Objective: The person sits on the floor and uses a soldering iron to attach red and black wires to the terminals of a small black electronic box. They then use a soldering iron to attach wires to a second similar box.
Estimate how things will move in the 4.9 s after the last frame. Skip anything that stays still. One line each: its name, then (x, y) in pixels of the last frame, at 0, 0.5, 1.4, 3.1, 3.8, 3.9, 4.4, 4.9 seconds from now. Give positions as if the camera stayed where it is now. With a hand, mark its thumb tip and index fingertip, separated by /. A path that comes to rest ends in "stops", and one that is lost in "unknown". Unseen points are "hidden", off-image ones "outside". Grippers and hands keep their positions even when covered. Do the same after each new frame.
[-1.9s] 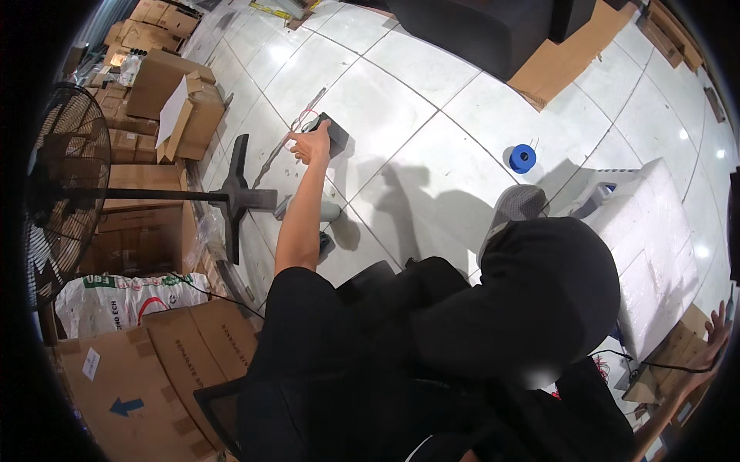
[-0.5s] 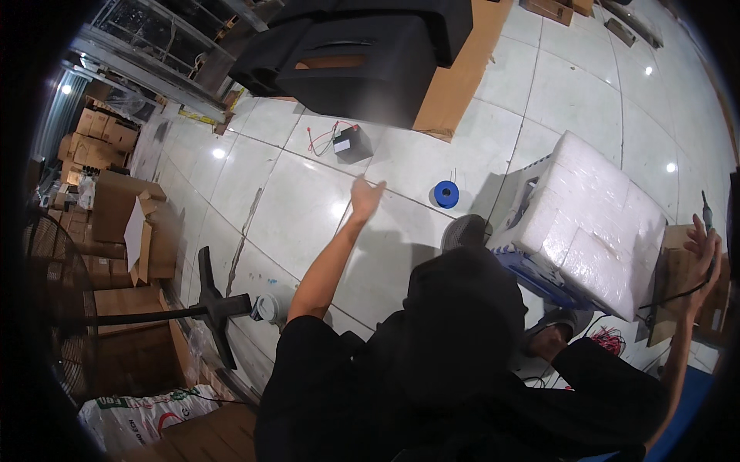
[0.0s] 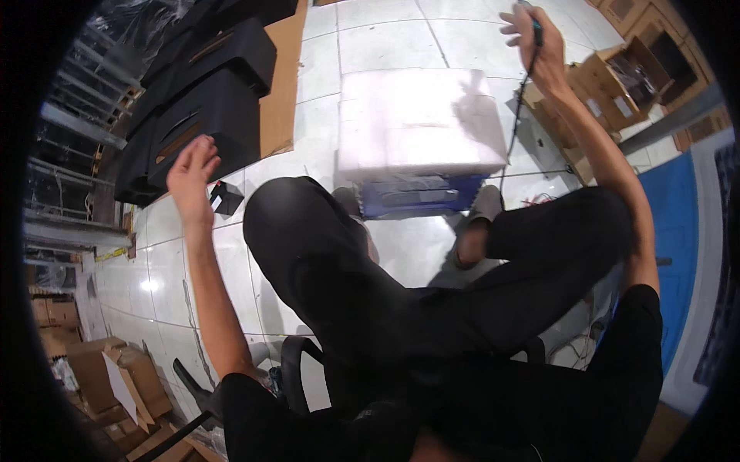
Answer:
soldering iron: (533, 21) (568, 52) (551, 88) (564, 195) stops
left hand: (203, 144)/(208, 138) (226, 102)/(232, 95) (427, 127)/(430, 112) (394, 134)/(413, 120) (408, 140)/(423, 122) (409, 141)/(423, 122) (408, 151)/(421, 132) (409, 152)/(421, 134)
right hand: (519, 17)/(510, 18) (529, 71)/(549, 77) (539, 119)/(549, 116) (550, 193)/(554, 188) (622, 68)/(626, 66) (624, 73)/(630, 73) (633, 82)/(638, 84) (630, 69)/(633, 81)

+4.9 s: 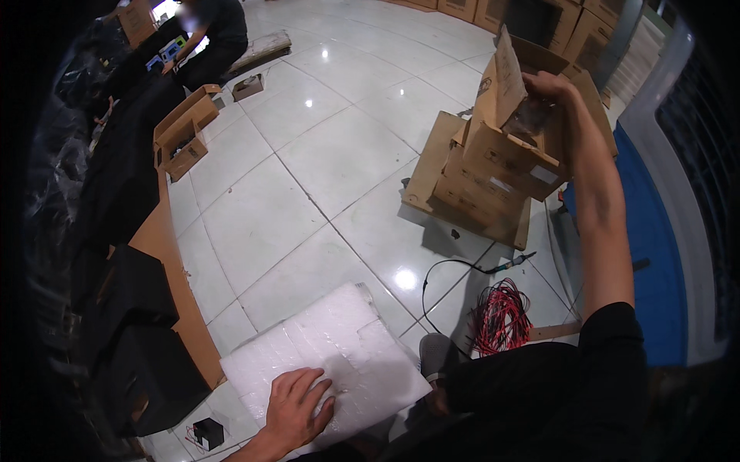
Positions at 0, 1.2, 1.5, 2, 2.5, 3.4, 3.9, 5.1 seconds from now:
black battery with red terminal: hidden (555, 91) (571, 69) (395, 385) (384, 417) (317, 385) (309, 389) (309, 389)
clear plastic bag: hidden (552, 84) (567, 75) (350, 436) (369, 416) (206, 363) (477, 5) hidden
left hand: (330, 403)/(329, 385) (328, 392)/(328, 376) (352, 377)/(336, 337) (388, 451)/(336, 368) (321, 383)/(331, 369) (172, 340)/(177, 317) (192, 345)/(194, 318) (306, 371)/(235, 327)
right hand: (519, 79)/(527, 89) (551, 61)/(567, 64) (584, 55)/(598, 55) outside/(419, 412) (436, 446)/(319, 430) (322, 405)/(258, 358) (501, 37)/(495, 22) (366, 398)/(361, 346)

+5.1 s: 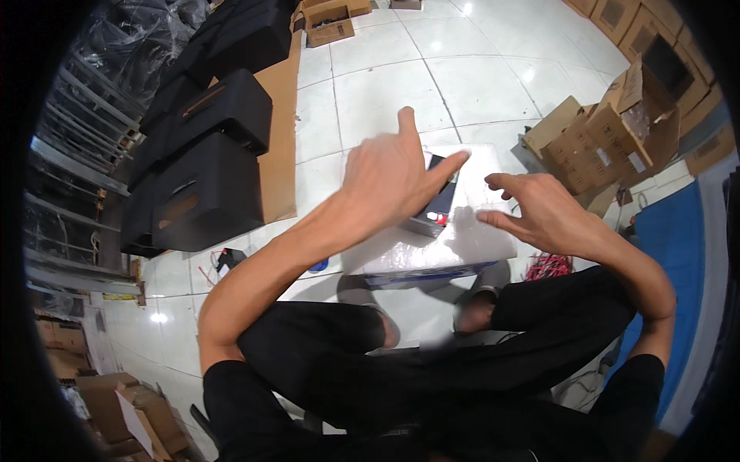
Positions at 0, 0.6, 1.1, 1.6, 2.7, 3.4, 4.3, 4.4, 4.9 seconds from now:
black battery with red terminal: (434, 199) (425, 184) (429, 202) (427, 204) (449, 200) stops
red and black wire pair: hidden hidden hidden hidden (579, 262) (652, 191) (439, 250) (446, 255) (460, 263)
left hand: (455, 170)/(400, 122) (429, 228)/(398, 150) (414, 244)/(393, 150) (389, 235)/(384, 171) (374, 173)/(360, 113) (493, 203)/(481, 216) (450, 182)/(455, 196) (461, 194)/(463, 211) (479, 224)/(479, 232)
right hand: (486, 218)/(496, 180) (459, 216)/(452, 154) (516, 142)/(513, 130) (616, 245)/(613, 251) (583, 266)/(582, 266) (659, 257)/(660, 242) (480, 301)/(473, 285) (489, 243)/(479, 236) (492, 207)/(482, 211)

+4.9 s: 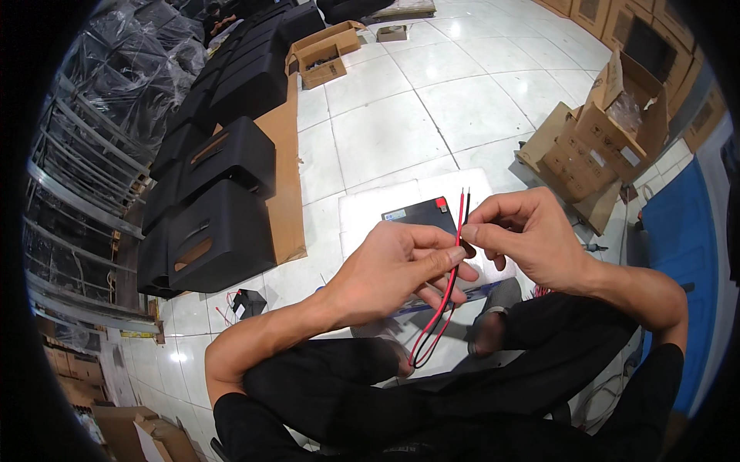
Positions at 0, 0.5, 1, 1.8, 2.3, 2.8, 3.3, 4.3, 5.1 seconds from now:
red and black wire pair: (447, 289) (403, 321) (403, 298) (434, 309) (453, 296) (455, 295) (456, 295) (416, 307) (415, 305)
left hand: (461, 249)/(466, 257) (405, 202)/(406, 188) (444, 218)/(454, 224) (405, 220)/(406, 240) (415, 230)/(415, 246) (416, 233)/(416, 248) (416, 231)/(415, 247) (413, 230)/(413, 244) (399, 241)/(390, 255)
right hand: (472, 232)/(465, 236) (482, 200)/(478, 208) (462, 197)/(456, 199) (465, 228)/(476, 242) (462, 216)/(476, 232) (463, 209)/(472, 226) (464, 207)/(472, 222) (454, 214)/(485, 230) (456, 194)/(476, 206)

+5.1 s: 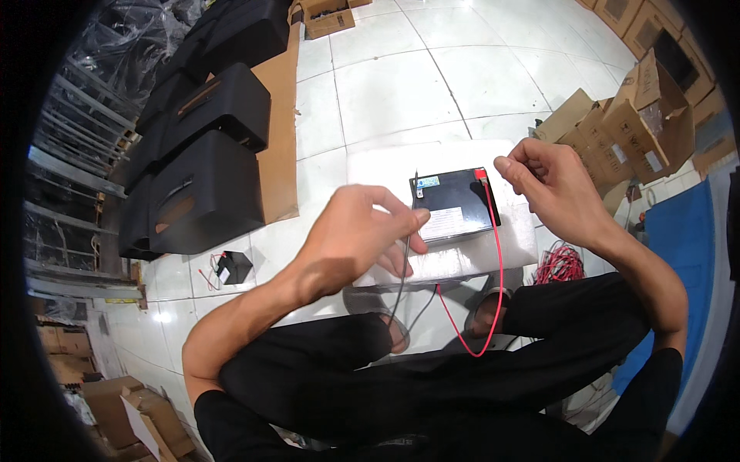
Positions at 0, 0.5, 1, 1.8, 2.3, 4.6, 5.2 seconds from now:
red and black wire pair: (438, 291) (433, 284) (431, 285) (433, 288) (442, 285) (467, 275) (467, 275)
blue solder spool: (311, 259) (311, 259) (311, 259) (311, 259) (311, 259) (325, 268) (225, 222)
left hand: (427, 214)/(412, 229) (438, 234)/(423, 259) (435, 224)/(429, 252) (428, 205)/(428, 239) (436, 226)/(425, 254) (337, 269)/(314, 264) (208, 213)/(220, 205)
right hand: (498, 167)/(512, 184) (479, 196)/(486, 199) (480, 197)/(487, 197) (483, 195)/(489, 198) (477, 209)/(479, 203) (565, 130)/(557, 112) (614, 251)/(613, 248)

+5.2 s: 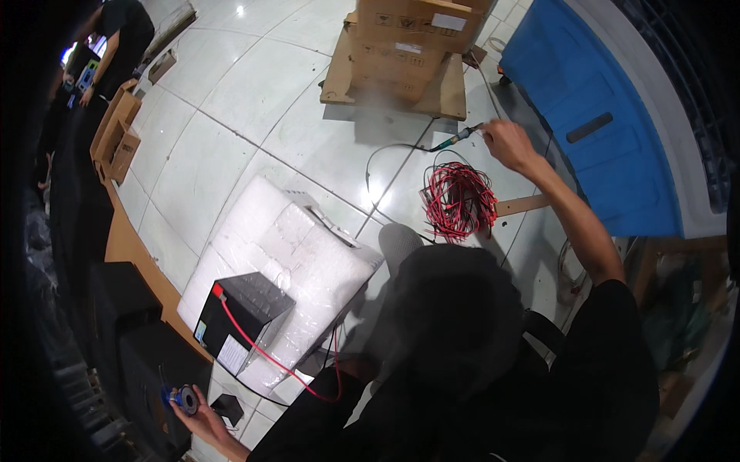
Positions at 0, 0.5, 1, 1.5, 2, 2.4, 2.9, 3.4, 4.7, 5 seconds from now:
soldering iron: (457, 137) (458, 137) (477, 142) (373, 155) (330, 213) (325, 217) (321, 221) (323, 232) (315, 242) (317, 244)
blue solder spool: (183, 400) (135, 353) (168, 326) (180, 324) (185, 322) (189, 321) (193, 319) (194, 320) (183, 325) (191, 323)
left hand: (170, 403)/(171, 389) (115, 355)/(126, 336) (155, 325)/(162, 305) (175, 331)/(177, 311) (194, 341)/(184, 316) (203, 344)/(185, 317) (208, 344)/(187, 317) (210, 346)/(189, 320) (198, 348)/(179, 324) (204, 345)/(182, 320)
right hand: (488, 136)/(485, 132) (454, 142)/(455, 143) (485, 138)/(485, 135) (431, 112)/(389, 125) (357, 180)/(335, 195) (349, 184)/(332, 199) (348, 188)/(330, 203) (369, 213)/(335, 212) (371, 230)/(333, 235) (368, 238)/(332, 239)

